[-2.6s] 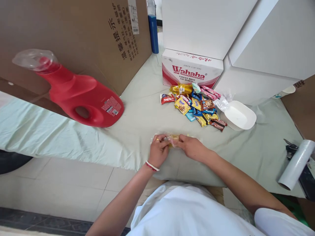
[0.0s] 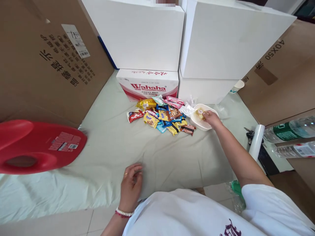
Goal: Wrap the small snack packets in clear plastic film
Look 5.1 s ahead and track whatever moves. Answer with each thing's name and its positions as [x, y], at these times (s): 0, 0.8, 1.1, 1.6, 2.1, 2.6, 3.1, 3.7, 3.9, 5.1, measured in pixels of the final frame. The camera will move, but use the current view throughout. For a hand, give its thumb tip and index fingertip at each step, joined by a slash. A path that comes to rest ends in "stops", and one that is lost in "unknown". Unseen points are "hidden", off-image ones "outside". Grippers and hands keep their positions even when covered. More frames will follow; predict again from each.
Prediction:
clear plastic film sheet: hidden [192, 112] [175, 147] [172, 152] [172, 154] [174, 151] [172, 153] [175, 156] [172, 156] [163, 157]
left hand: [141, 172]/[143, 169] [132, 187]/[134, 184] [163, 167]/[164, 160] [170, 155]/[171, 158] [170, 155]/[169, 158] [175, 158]/[175, 157] [171, 153]/[171, 156] [157, 162]/[157, 164] [157, 163]/[156, 158] [152, 153]/[149, 155]

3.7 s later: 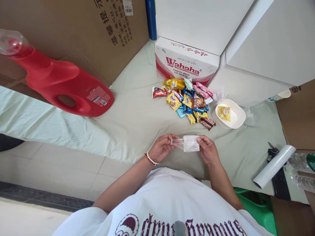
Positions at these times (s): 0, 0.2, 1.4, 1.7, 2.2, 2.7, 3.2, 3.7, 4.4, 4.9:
clear plastic film sheet: [189, 143] [186, 142] [175, 140] [176, 148] [177, 141] [175, 142] [175, 137] [173, 142] [175, 144] [172, 143]
left hand: [172, 141]/[171, 143] [171, 142]/[171, 138] [167, 132]/[164, 133] [169, 136]/[168, 134] [171, 132]/[169, 136] [169, 131]/[173, 139] [155, 127]/[161, 133] unknown
right hand: [197, 138]/[197, 139] [195, 140]/[193, 138] [183, 151]/[182, 151] [187, 139]/[186, 137] [194, 136]/[194, 135] [180, 141]/[180, 142] [196, 137]/[196, 138] [193, 135]/[194, 134] [208, 142]/[208, 141] [181, 92]/[178, 89]

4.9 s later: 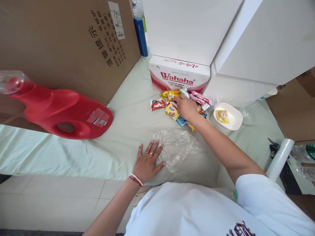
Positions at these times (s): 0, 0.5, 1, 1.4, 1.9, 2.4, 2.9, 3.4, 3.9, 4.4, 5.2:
clear plastic film sheet: [176, 148] [176, 148] [176, 148] [176, 148] [176, 148] [182, 161] [171, 161] [167, 156] [166, 155] [166, 151] [165, 159]
yellow snack packet: [172, 95] [172, 95] [157, 123] [180, 151] [195, 184] [177, 158] [181, 154] [167, 158] stops
left hand: [164, 162]/[163, 146] [164, 171]/[165, 149] [162, 163]/[156, 167] [156, 153]/[159, 163] [165, 164]/[158, 164] [160, 172]/[159, 160] [151, 179]/[152, 157] [141, 188]/[151, 168] [146, 168]/[147, 172] [138, 175]/[142, 165] [133, 156]/[137, 150]
right hand: [179, 102]/[175, 99] [176, 98]/[172, 97] [160, 128]/[159, 120] [181, 154]/[176, 149] [204, 190]/[189, 179] [177, 146]/[178, 143] [184, 157]/[176, 147] [185, 179]/[178, 162] [188, 155]/[187, 156] [168, 137]/[164, 127] [180, 164]/[166, 164]

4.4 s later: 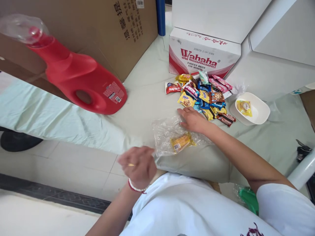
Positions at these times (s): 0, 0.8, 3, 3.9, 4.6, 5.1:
clear plastic film sheet: [178, 136] [178, 144] [262, 113] hidden [257, 112] [257, 112]
yellow snack packet: [182, 142] [181, 142] [263, 114] hidden [257, 112] [257, 112]
clear plastic film sheet: hidden hidden hidden [235, 87] [196, 139] [203, 139]
left hand: [151, 153]/[155, 144] [146, 135]/[150, 130] [161, 151]/[156, 141] [161, 152]/[165, 149] [201, 143]/[196, 140] [195, 154]/[185, 140]
right hand: [182, 123]/[179, 112] [192, 151]/[177, 149] [257, 107]/[258, 107] [237, 91]/[235, 91] [204, 144]/[201, 142] [209, 140]/[210, 139]

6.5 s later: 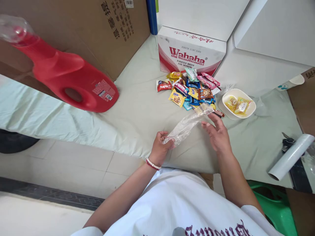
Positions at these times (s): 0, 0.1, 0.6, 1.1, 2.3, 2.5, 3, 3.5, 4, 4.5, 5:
clear plastic film sheet: [186, 127] [186, 124] [188, 127] [187, 132] [191, 135] [193, 132] [183, 136] [169, 139] [173, 133] [184, 132] [181, 133]
left hand: [175, 139]/[168, 134] [176, 139]/[168, 134] [174, 143]/[169, 136] [173, 134]/[171, 136] [177, 132]/[179, 135] [172, 130]/[172, 133] [173, 141]/[174, 144] [165, 126]/[165, 133] [145, 130]/[146, 132] [169, 130]/[172, 123] [170, 136]/[172, 124]
right hand: [207, 123]/[211, 115] [206, 128]/[208, 124] [187, 135]/[188, 139] [192, 137]/[193, 140] [193, 140]/[194, 140] [197, 146]/[195, 145] [190, 135]/[192, 138] [182, 136]/[184, 138] [198, 138]/[200, 141] [204, 134]/[205, 137] [201, 157]/[197, 160]

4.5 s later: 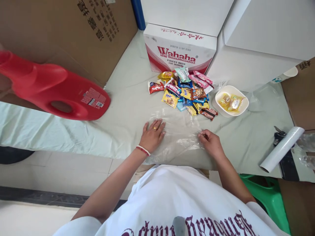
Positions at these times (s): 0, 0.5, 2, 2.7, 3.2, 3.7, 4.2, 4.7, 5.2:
clear plastic film sheet: [177, 136] [175, 137] [174, 134] [174, 134] [174, 134] [175, 131] [171, 128] [168, 130] [164, 133]
white and magenta snack packet: [173, 88] [173, 88] [178, 131] [172, 132] [177, 136] [177, 136] [177, 136] [177, 136] [173, 136]
left hand: [164, 134]/[167, 125] [166, 139]/[167, 126] [167, 144]/[162, 123] [160, 147]/[163, 136] [150, 164]/[162, 152] [152, 134]/[152, 138] [159, 130]/[148, 114] [160, 129]/[158, 131] [153, 129]/[155, 129]
right hand: [199, 135]/[199, 138] [196, 158]/[193, 160] [182, 127]/[180, 129] [174, 139]/[169, 130] [192, 159]/[187, 151] [193, 131]/[191, 133] [175, 122]/[173, 113] [176, 126]/[176, 125] [178, 146]/[167, 143]

